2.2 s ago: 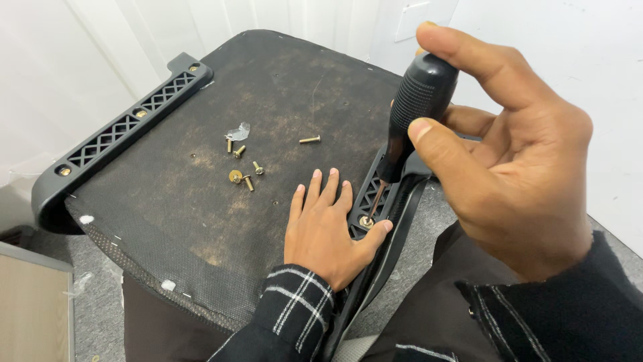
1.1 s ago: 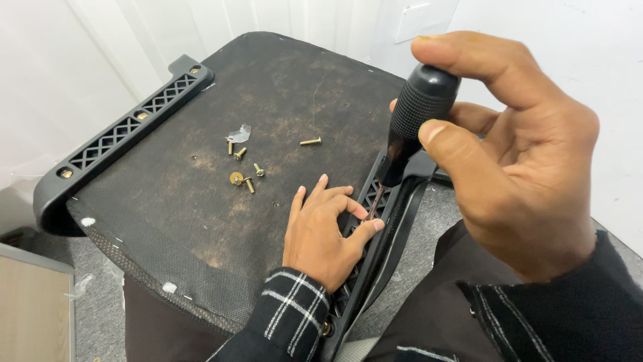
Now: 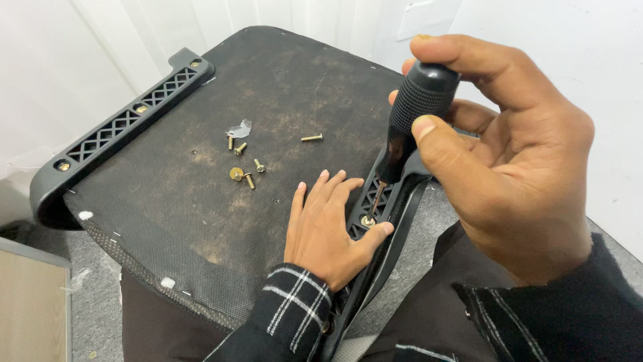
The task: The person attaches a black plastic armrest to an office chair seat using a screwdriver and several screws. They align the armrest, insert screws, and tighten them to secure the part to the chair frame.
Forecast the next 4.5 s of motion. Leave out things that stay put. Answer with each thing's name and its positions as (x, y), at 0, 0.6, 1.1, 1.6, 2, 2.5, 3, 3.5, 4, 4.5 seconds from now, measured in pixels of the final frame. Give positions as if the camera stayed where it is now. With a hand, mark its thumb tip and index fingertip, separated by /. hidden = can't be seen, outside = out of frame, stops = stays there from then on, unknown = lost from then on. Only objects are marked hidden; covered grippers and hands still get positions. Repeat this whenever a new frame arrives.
left hand: (387, 227)/(353, 183) (389, 235)/(341, 178) (386, 235)/(337, 178) stops
right hand: (423, 119)/(421, 48) (406, 122)/(414, 54) (409, 122)/(416, 52) (427, 115)/(433, 56) (446, 109)/(457, 53) (427, 108)/(440, 44) (416, 111)/(433, 58) (402, 120)/(421, 70) (396, 126)/(416, 66) (416, 127)/(425, 58)

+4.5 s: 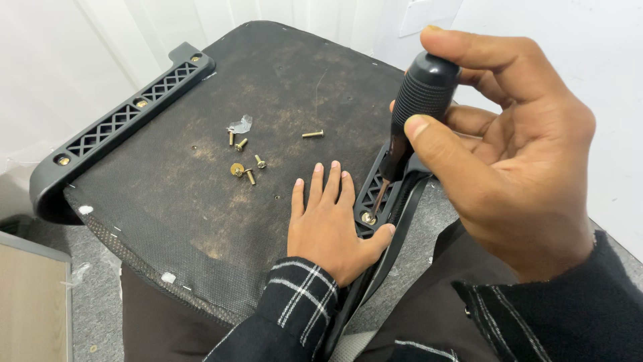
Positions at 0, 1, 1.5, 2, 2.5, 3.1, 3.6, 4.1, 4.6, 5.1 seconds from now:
right hand: (424, 122)/(434, 50) (443, 114)/(448, 48) (414, 126)/(437, 62) (406, 125)/(419, 63) (413, 124)/(417, 56) (419, 117)/(420, 48) (412, 114)/(429, 49) (422, 111)/(434, 50) (424, 109)/(432, 50) (433, 111)/(431, 48)

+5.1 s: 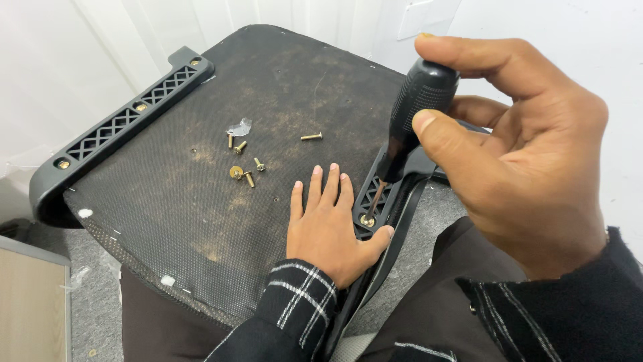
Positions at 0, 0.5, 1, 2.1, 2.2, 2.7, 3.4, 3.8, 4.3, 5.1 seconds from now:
black-handled screwdriver: (406, 133) (402, 136) (393, 131) (414, 129) (410, 128) (415, 124) (413, 126) (427, 128) (427, 133) (419, 133)
right hand: (427, 115)/(425, 54) (409, 122)/(420, 64) (405, 120)/(403, 53) (412, 128)/(436, 56) (419, 128)/(432, 55) (421, 123)/(447, 55) (424, 123)/(447, 60) (446, 119)/(471, 59) (429, 124)/(471, 62) (432, 126)/(461, 64)

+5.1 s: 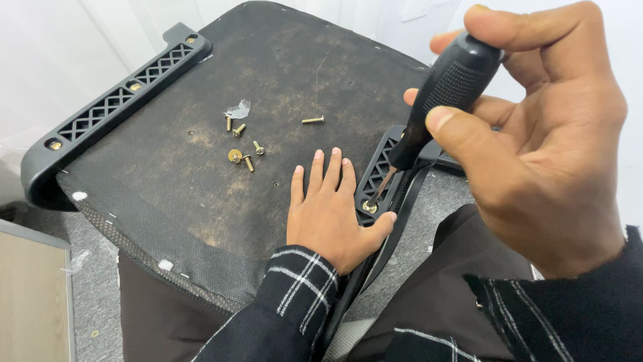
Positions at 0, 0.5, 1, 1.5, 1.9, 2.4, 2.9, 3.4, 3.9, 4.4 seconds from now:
black-handled screwdriver: (429, 113) (415, 111) (406, 117) (400, 114) (405, 114) (407, 113) (390, 115) (392, 111) (397, 108) (386, 109)
right hand: (443, 106)/(480, 35) (413, 102)/(436, 26) (418, 109)/(423, 32) (415, 108)/(416, 27) (395, 104)/(412, 26) (387, 101)/(413, 30) (383, 105)/(387, 31) (405, 102)/(399, 16) (390, 95)/(404, 8) (387, 111)/(381, 18)

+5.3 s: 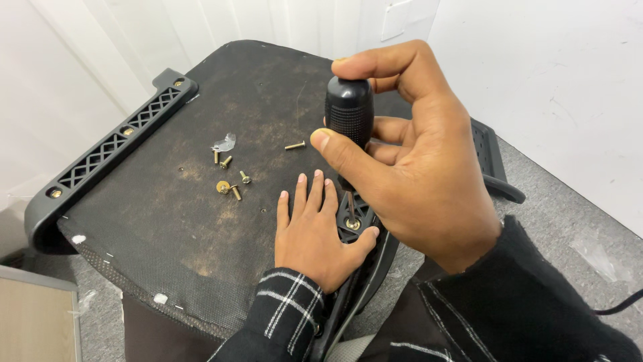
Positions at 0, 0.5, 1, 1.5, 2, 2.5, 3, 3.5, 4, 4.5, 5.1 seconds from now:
black-handled screwdriver: (350, 139) (367, 132) (370, 134) (373, 135) (379, 134) (394, 129) (394, 141) (397, 135) (397, 137) (394, 131) (390, 135)
left hand: (373, 232)/(324, 178) (372, 231)/(324, 181) (371, 232)/(323, 179) (366, 221)/(346, 191) (355, 226)/(348, 220) (358, 230)/(348, 213) (357, 239)/(347, 210) (358, 240)/(348, 210) (357, 239)/(348, 210) (356, 235)/(349, 216) (352, 225)/(351, 222)
right hand: (324, 138)/(346, 69) (364, 119)/(380, 52) (371, 125)/(391, 64) (372, 130)/(390, 68) (380, 124)/(402, 57) (403, 115)/(430, 48) (408, 131)/(433, 68) (420, 124)/(440, 60) (417, 126)/(432, 63) (405, 126)/(428, 72) (394, 135)/(420, 78)

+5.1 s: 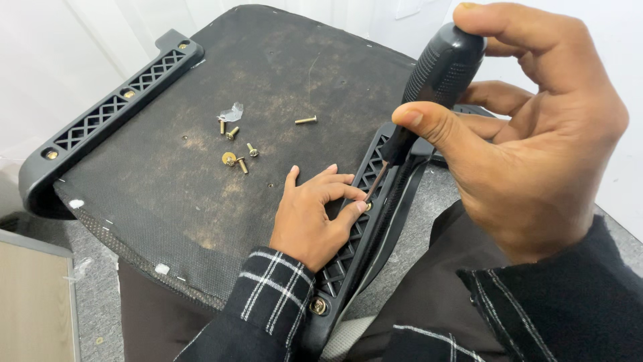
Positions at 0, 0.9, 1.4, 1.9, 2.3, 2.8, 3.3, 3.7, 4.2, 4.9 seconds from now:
black-handled screwdriver: (419, 106) (404, 104) (401, 103) (411, 100) (408, 100) (389, 103) (396, 103) (399, 102) (402, 101) (408, 103)
left hand: (361, 207)/(360, 204) (377, 221)/(352, 181) stops
right hand: (423, 106)/(464, 38) (410, 101)/(451, 44) (398, 96)/(443, 48) (427, 80)/(455, 33) (418, 93)/(424, 13) (383, 97)/(388, 18) (388, 94)/(405, 19) (394, 94)/(418, 23) (424, 89)/(427, 19) (417, 90)/(440, 18)

